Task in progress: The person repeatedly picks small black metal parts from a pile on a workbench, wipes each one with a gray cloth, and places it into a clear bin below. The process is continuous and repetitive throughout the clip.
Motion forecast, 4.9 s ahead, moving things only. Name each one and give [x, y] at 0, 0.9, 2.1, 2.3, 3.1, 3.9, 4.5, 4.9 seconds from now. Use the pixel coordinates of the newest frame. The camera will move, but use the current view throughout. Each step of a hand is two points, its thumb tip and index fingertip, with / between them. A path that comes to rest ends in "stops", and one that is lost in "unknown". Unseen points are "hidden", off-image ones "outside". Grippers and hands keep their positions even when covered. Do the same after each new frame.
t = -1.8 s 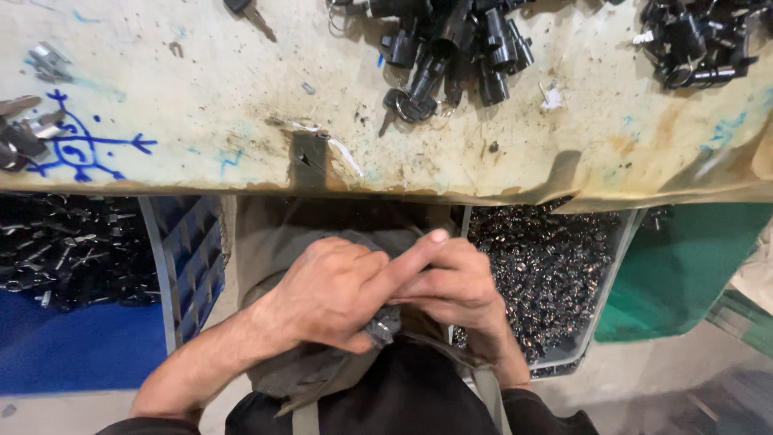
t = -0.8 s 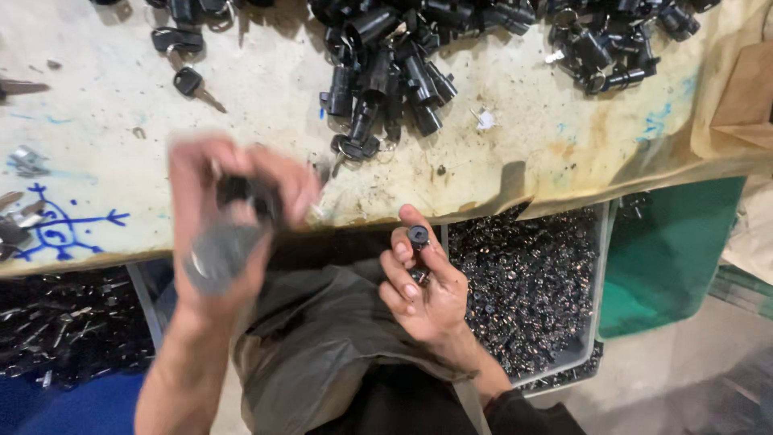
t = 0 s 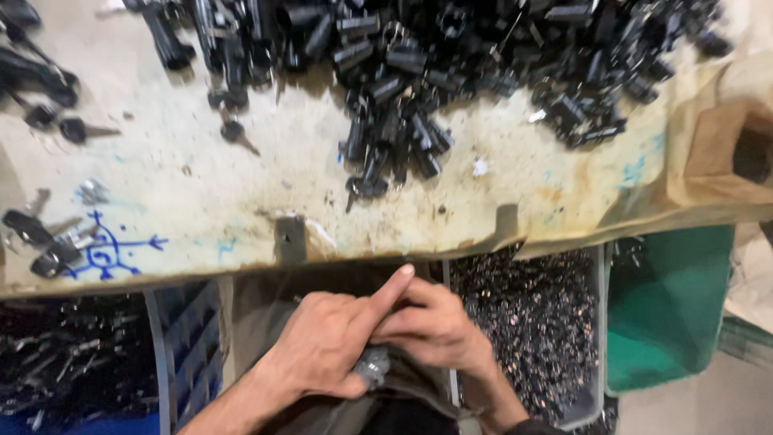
black lock cylinder with keys: [356, 135] [355, 145] [306, 319] [330, 322] hidden hidden hidden hidden
black lock cylinder with keys: hidden hidden hidden hidden hidden [329, 271] [382, 302] hidden
left hand: [360, 372]/[398, 268] [341, 157]/[350, 115] [332, 297]/[323, 265] [357, 323]/[341, 294] [216, 394]/[178, 300] [351, 289]/[353, 262] [385, 319]/[395, 230] [382, 334]/[406, 230]
right hand: [379, 338]/[376, 327] [440, 276]/[406, 258] [359, 345]/[365, 339] [373, 340]/[386, 331] [412, 286]/[411, 267] [440, 286]/[429, 268] [397, 292]/[398, 286] [398, 293]/[398, 284]

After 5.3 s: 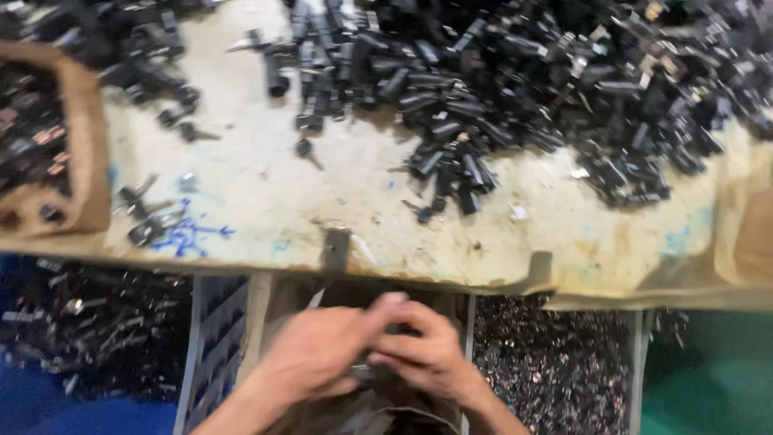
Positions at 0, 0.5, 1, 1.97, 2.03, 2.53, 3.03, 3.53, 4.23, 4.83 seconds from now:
handful of small black switch caps: hidden hidden hidden hidden hidden hidden hidden [510, 372] [573, 406] [519, 386]
left hand: [347, 374]/[390, 290] [388, 206]/[410, 158] [339, 283]/[344, 253] [324, 384]/[354, 298] [292, 374]/[294, 297] [515, 200]/[533, 98] [646, 77]/[641, 43] [497, 94]/[512, 65] [453, 252]/[499, 221] [452, 199]/[466, 185]
right hand: [385, 360]/[381, 339] [443, 319]/[418, 302] [453, 324]/[446, 315] [389, 369]/[380, 348] [386, 363]/[386, 340] [633, 300]/[649, 285] [501, 364]/[543, 379] [499, 354]/[523, 355] [602, 400]/[595, 383] [541, 379]/[537, 364]

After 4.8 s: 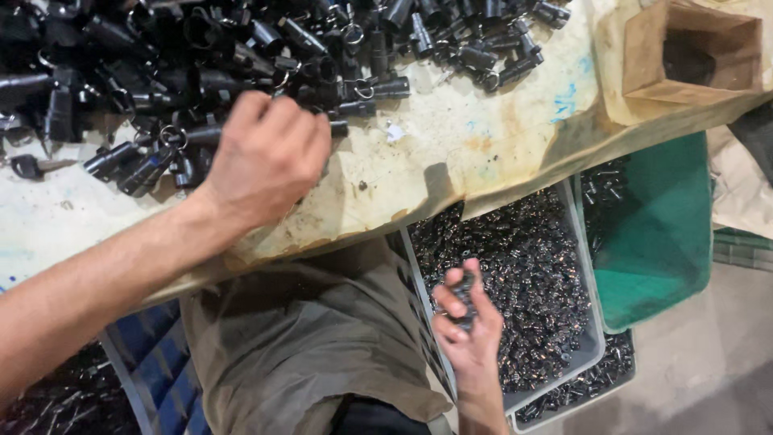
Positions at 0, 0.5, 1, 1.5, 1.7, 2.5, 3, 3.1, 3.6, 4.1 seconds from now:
black lock cylinder with keys: hidden [266, 305] [334, 315] outside outside [283, 317] hidden hidden hidden hidden
black lock cylinder with keys: [145, 173] [145, 173] [145, 173] [145, 173] [145, 173] [145, 173] [145, 173] [145, 173] [145, 173] [2, 261]
handful of small black switch caps: [464, 297] [390, 306] [364, 303] [337, 291] [340, 304] [328, 306] [332, 310] [333, 310] [337, 314] [354, 310]
left hand: [312, 142]/[319, 119] [320, 298]/[298, 270] [323, 326]/[315, 281] outside [11, 338]/[20, 311] [310, 321]/[309, 302] [324, 370]/[312, 263] [322, 379]/[323, 265] [123, 331]/[56, 298] [101, 278]/[65, 232]
right hand: [482, 283]/[474, 270] [405, 292]/[397, 283] [367, 289]/[363, 281] [335, 272]/[314, 258] [338, 262]/[312, 273] [338, 304]/[333, 285] [326, 339]/[319, 326] [331, 339]/[321, 330] [342, 276]/[308, 286] [365, 293]/[354, 283]

